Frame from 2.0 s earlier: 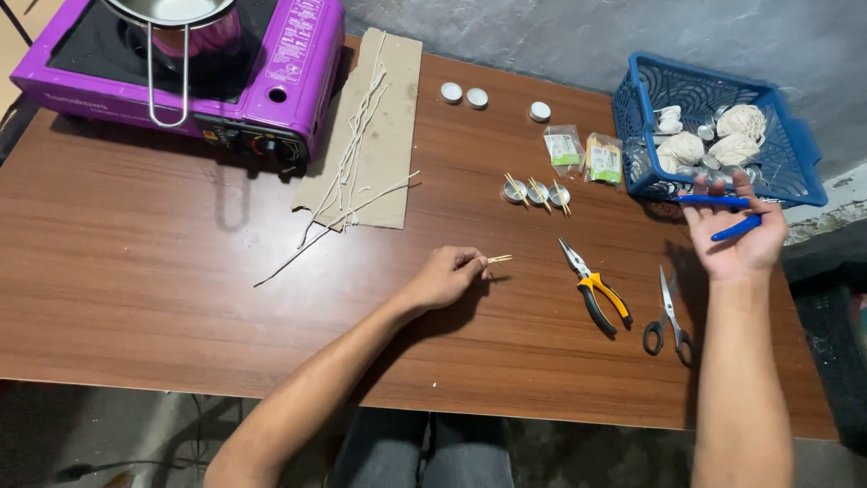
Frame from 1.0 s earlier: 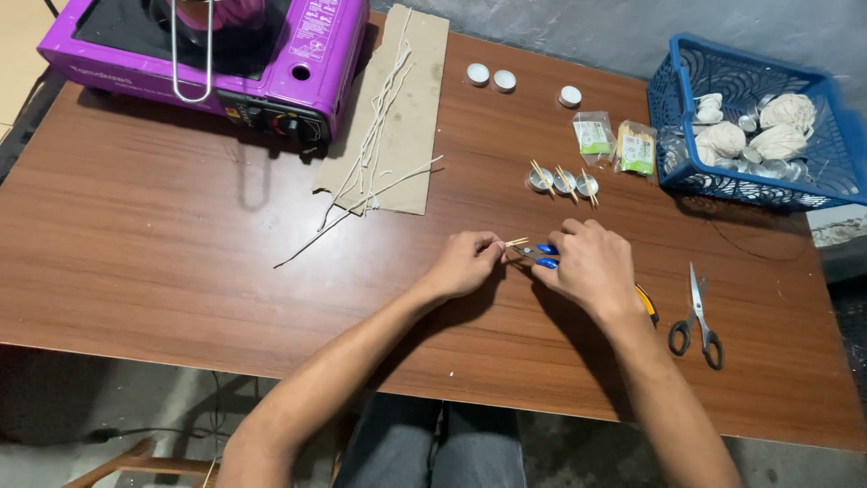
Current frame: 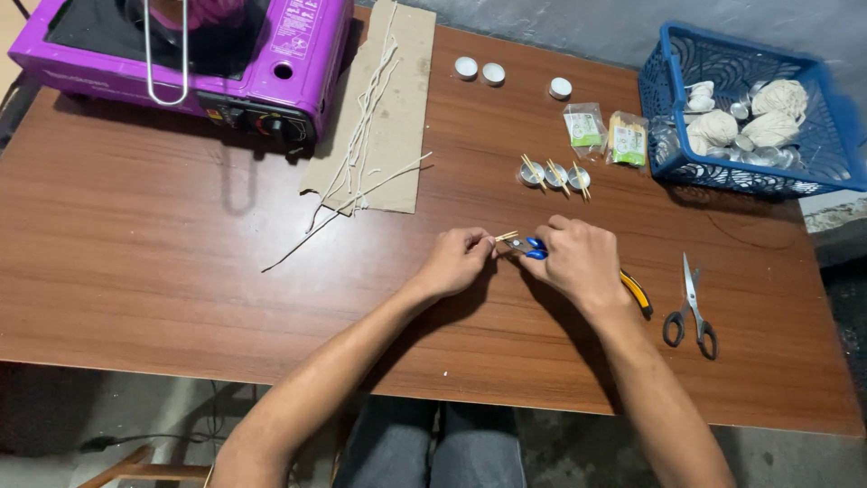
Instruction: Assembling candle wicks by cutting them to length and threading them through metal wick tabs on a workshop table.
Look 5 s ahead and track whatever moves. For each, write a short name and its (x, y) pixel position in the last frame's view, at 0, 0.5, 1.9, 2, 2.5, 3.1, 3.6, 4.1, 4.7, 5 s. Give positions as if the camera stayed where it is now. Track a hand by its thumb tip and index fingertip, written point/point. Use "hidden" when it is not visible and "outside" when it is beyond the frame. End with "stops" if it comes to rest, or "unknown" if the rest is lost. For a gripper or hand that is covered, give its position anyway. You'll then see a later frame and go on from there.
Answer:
blue-handled wire cutters: (531, 248) (525, 246) (640, 202) (637, 203) (645, 218) stops
right hand: (524, 250)/(544, 248) (519, 241)/(534, 248) (622, 204)/(649, 199) (620, 202)/(647, 198) (536, 236)/(533, 227) (511, 251)/(510, 248) (510, 250)/(509, 247) (507, 252)/(508, 252) (512, 243)/(511, 244) (516, 247)/(509, 244)

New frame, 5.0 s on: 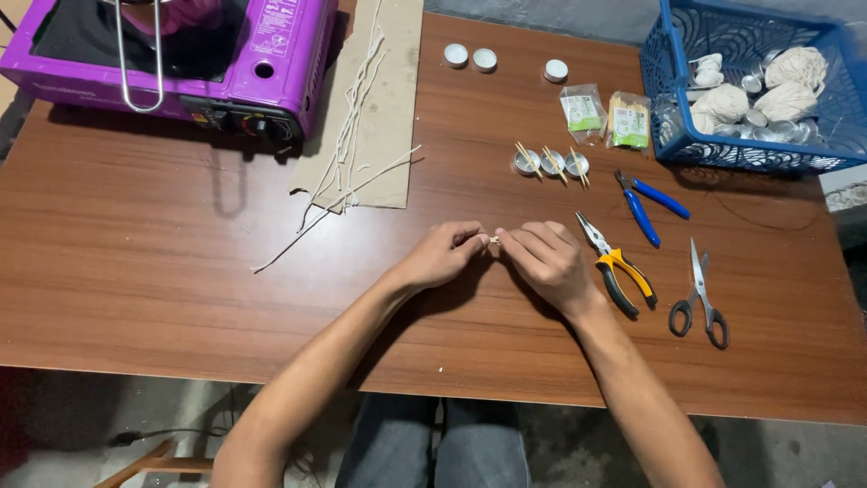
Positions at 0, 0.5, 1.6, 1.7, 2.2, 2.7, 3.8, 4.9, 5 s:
yellow and black needle-nose pliers: (612, 260) (612, 260) (623, 308) (620, 318) (538, 279) (526, 275) (520, 280) stops
toothpick pair holding a wick: (493, 240) (502, 241) (506, 225) (507, 226) (502, 222) (502, 227) stops
right hand: (506, 238)/(500, 235) (576, 234)/(584, 215) (635, 318)/(633, 330) (641, 328)/(625, 360) (550, 296)/(524, 294) (542, 284)/(530, 308) (518, 311)/(515, 296) (513, 312)/(508, 294) (514, 310)/(506, 292)

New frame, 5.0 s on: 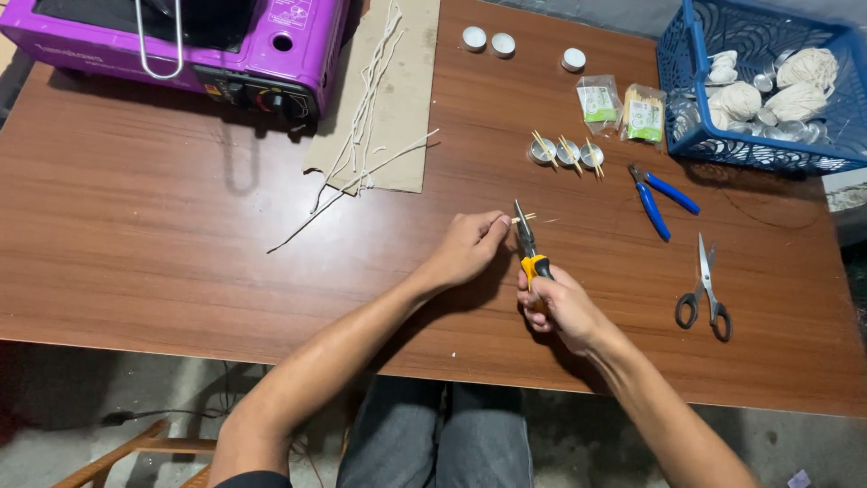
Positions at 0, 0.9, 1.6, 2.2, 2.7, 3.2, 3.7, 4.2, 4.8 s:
yellow and black needle-nose pliers: (535, 264) (614, 277) (574, 277) stops
toothpick pair holding a wick: (518, 218) (514, 232) (523, 258) (525, 259) stops
left hand: (510, 222)/(497, 243) (501, 225)/(483, 245) (507, 250)/(489, 267) (512, 251)/(493, 269) (512, 254)/(495, 271) (512, 252)/(496, 272) (519, 253)/(496, 272) stops
right hand: (528, 298)/(520, 280) (600, 313)/(587, 253) (590, 291)/(580, 260) (589, 291)/(580, 263) (591, 294)/(586, 266) (596, 289)/(587, 258) stops

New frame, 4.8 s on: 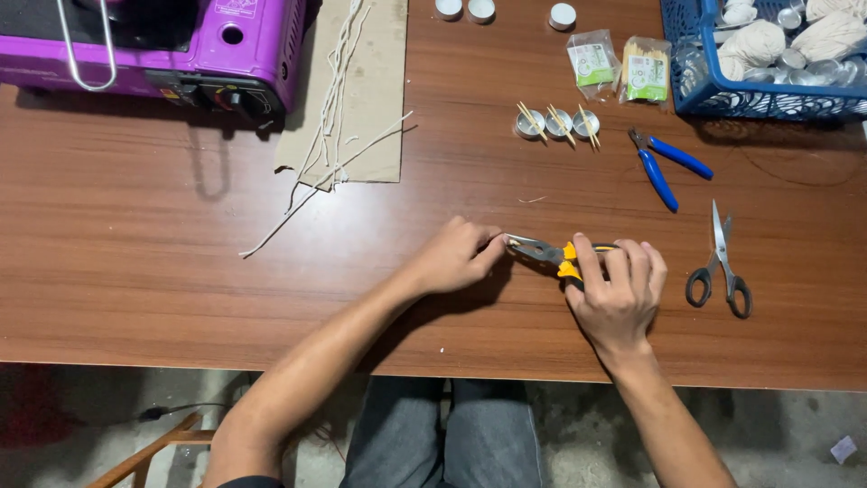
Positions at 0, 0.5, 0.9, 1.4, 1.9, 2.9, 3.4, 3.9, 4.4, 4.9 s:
yellow and black needle-nose pliers: (569, 259) (569, 261) (569, 261) (578, 250) (577, 252) (515, 245) (512, 252) (514, 248) (512, 245) (513, 240)
toothpick pair holding a wick: (515, 240) (517, 240) (517, 240) (519, 228) (493, 186) (495, 192) (496, 196) (494, 192) stops
left hand: (505, 239)/(483, 265) (507, 240)/(485, 267) (507, 240)/(485, 266) (506, 229)/(494, 252) (475, 198)/(469, 217) (483, 207)/(472, 226) (487, 212)/(474, 227) (483, 205)/(471, 224) stops
right hand: (588, 264)/(580, 240) (592, 262)/(582, 242) (592, 255)/(584, 245) (607, 253)/(595, 229) (572, 279)/(568, 246) (515, 272)/(501, 254) (501, 281)/(491, 266) (512, 281)/(493, 247) (509, 277)/(490, 244) (505, 272)/(495, 249)

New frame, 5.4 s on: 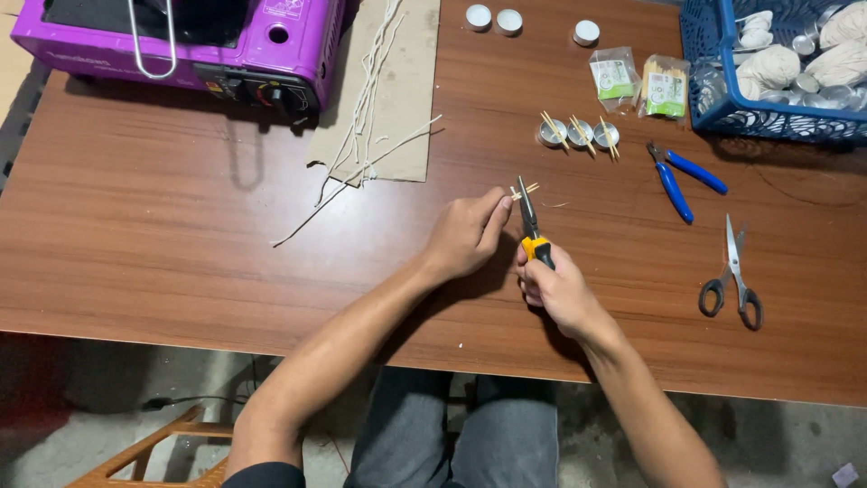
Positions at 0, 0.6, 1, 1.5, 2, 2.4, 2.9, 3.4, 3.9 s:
yellow and black needle-nose pliers: (535, 245) (534, 243) (533, 241) (533, 243) (529, 242) (531, 241) (530, 243) (551, 249) (649, 275)
right hand: (523, 274)/(515, 260) (522, 275)/(514, 258) (520, 274)/(512, 256) (520, 272)/(514, 259) (512, 270)/(504, 253) (514, 268)/(509, 254) (520, 271)/(506, 249) (546, 277)/(528, 233) (635, 288)/(655, 255)

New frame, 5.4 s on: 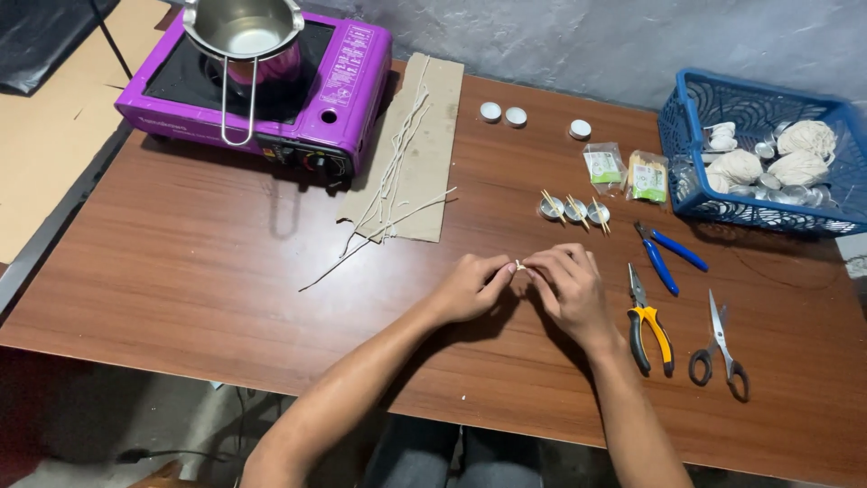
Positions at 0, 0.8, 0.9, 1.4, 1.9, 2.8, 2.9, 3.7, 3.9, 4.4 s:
left hand: (513, 268)/(504, 285) (518, 275)/(534, 255) (520, 276)/(532, 261) (519, 274)/(522, 274) (518, 273)/(523, 266) (507, 270)/(520, 261) (505, 272)/(517, 263) (501, 264)/(498, 263) stops
right hand: (529, 272)/(526, 267) (537, 273)/(537, 270) (536, 274)/(536, 270) (534, 274)/(534, 271) (533, 274)/(534, 270) (535, 274)/(533, 270) (535, 274)/(535, 270) (732, 194)/(736, 171) (793, 131)/(793, 123) (698, 168)/(691, 162)

